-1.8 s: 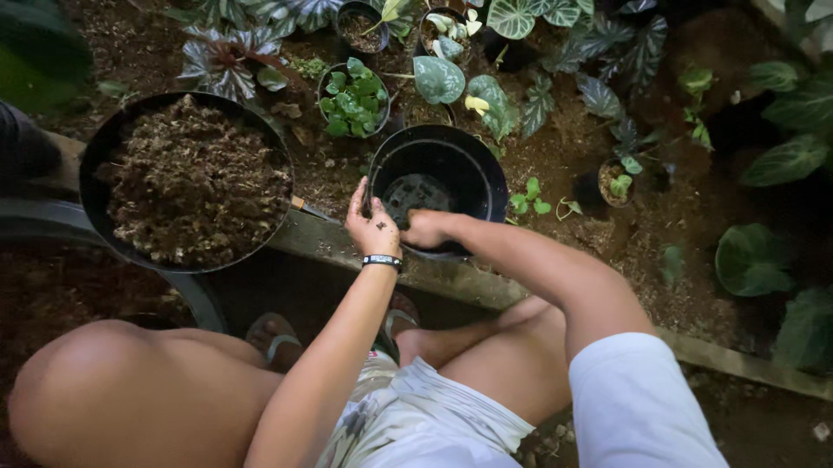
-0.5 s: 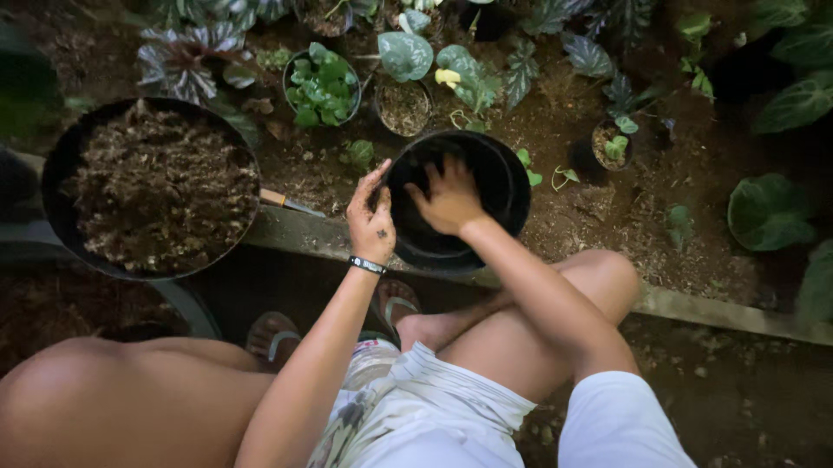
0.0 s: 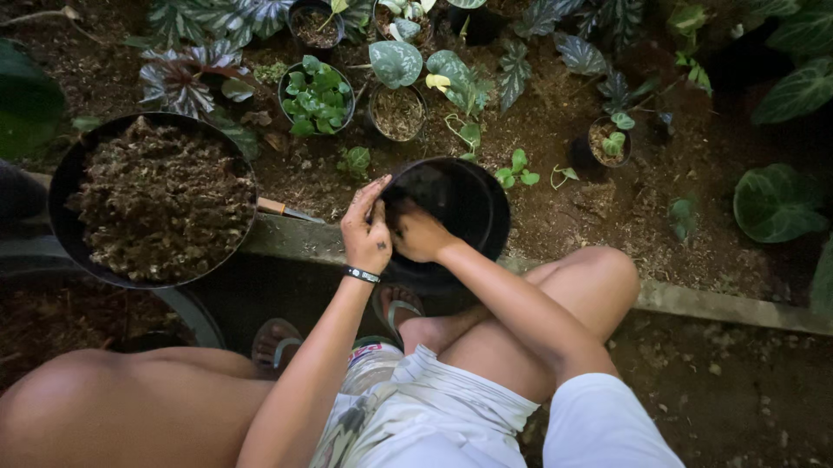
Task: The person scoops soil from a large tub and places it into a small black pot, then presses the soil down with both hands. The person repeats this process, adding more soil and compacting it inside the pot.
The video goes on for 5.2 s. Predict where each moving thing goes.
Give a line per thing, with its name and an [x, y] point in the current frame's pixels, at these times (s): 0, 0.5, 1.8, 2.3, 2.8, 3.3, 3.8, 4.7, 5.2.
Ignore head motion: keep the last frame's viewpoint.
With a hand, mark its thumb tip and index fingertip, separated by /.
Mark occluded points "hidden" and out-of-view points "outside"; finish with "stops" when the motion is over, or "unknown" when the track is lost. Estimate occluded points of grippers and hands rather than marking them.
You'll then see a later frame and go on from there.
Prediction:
empty black plastic pot: [440, 224] [427, 240] [419, 213] [417, 210] [416, 208] [413, 205] [422, 217] stops
left hand: [379, 202]/[385, 183] [396, 188]/[417, 165] [371, 181]/[384, 157] [364, 181]/[375, 157] [362, 181]/[371, 156] [359, 176]/[368, 153] [373, 184]/[388, 161] stops
right hand: [388, 234]/[383, 216] [380, 255]/[371, 235] [356, 232]/[365, 200] [358, 231]/[365, 224] [362, 227]/[366, 223] [359, 231]/[363, 227] [369, 234]/[380, 198] [380, 219]/[390, 191] [365, 237]/[375, 213]

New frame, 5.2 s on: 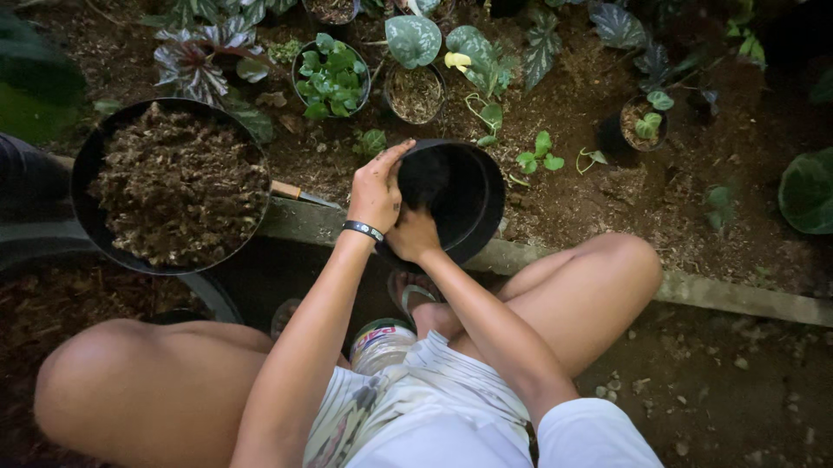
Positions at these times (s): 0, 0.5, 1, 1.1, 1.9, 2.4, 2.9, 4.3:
empty black plastic pot: [437, 204] [440, 196] [439, 199] [438, 198] [435, 193] [436, 199] [434, 201] [404, 183]
left hand: [394, 170]/[412, 143] [387, 164]/[400, 138] [390, 166]/[402, 139] [390, 165]/[402, 140] [384, 169]/[394, 139] [382, 169]/[395, 141] [380, 167]/[390, 144] [348, 176]/[346, 148]
right hand: [384, 220]/[394, 197] [385, 218]/[398, 215] [388, 217]/[396, 212] [387, 218]/[394, 211] [388, 224]/[392, 219] [382, 222]/[389, 217] [413, 172]/[413, 180] [339, 141]/[332, 131]

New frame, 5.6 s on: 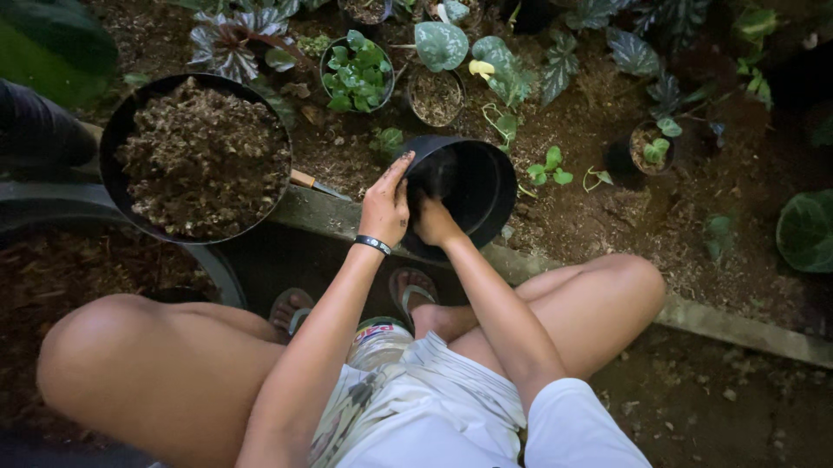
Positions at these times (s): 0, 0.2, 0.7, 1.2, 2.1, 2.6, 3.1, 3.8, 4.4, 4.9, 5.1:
empty black plastic pot: [456, 198] [457, 198] [456, 193] [451, 174] [464, 169] [461, 169] [468, 174] [511, 186] [515, 168] [453, 156] [445, 161]
left hand: [402, 182]/[410, 156] [402, 183]/[410, 155] [404, 185]/[405, 154] [395, 174]/[388, 146] [403, 188]/[397, 166] [404, 190]/[398, 169] [412, 202]/[396, 164] [463, 212]/[482, 208] [448, 196]/[466, 181] [398, 177]/[385, 133] [397, 174]/[383, 129]
right hand: [414, 215]/[410, 189] [411, 219]/[400, 191] [397, 212]/[393, 198] [423, 195]/[413, 202] [453, 125]/[479, 159] [462, 125]/[480, 151] [469, 115]/[488, 134] [403, 91]/[423, 106] [421, 56]/[436, 72] [450, 124]/[455, 130] [453, 150]/[441, 132]

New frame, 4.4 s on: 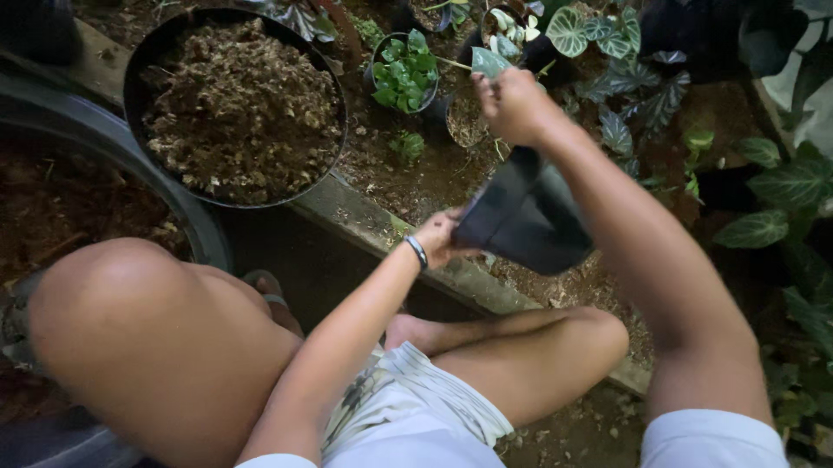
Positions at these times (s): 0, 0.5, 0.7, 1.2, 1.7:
empty black plastic pot: [531, 212] [475, 187] [471, 190] [470, 197] [470, 197]
left hand: [460, 223]/[478, 212] [422, 194]/[419, 149] [426, 191]/[424, 146] [429, 188]/[425, 154] [431, 191]/[418, 165]
right hand: [488, 94]/[496, 111] [492, 159]/[492, 165] [488, 183]/[478, 163] [475, 196]/[475, 194] [476, 206]/[471, 179]

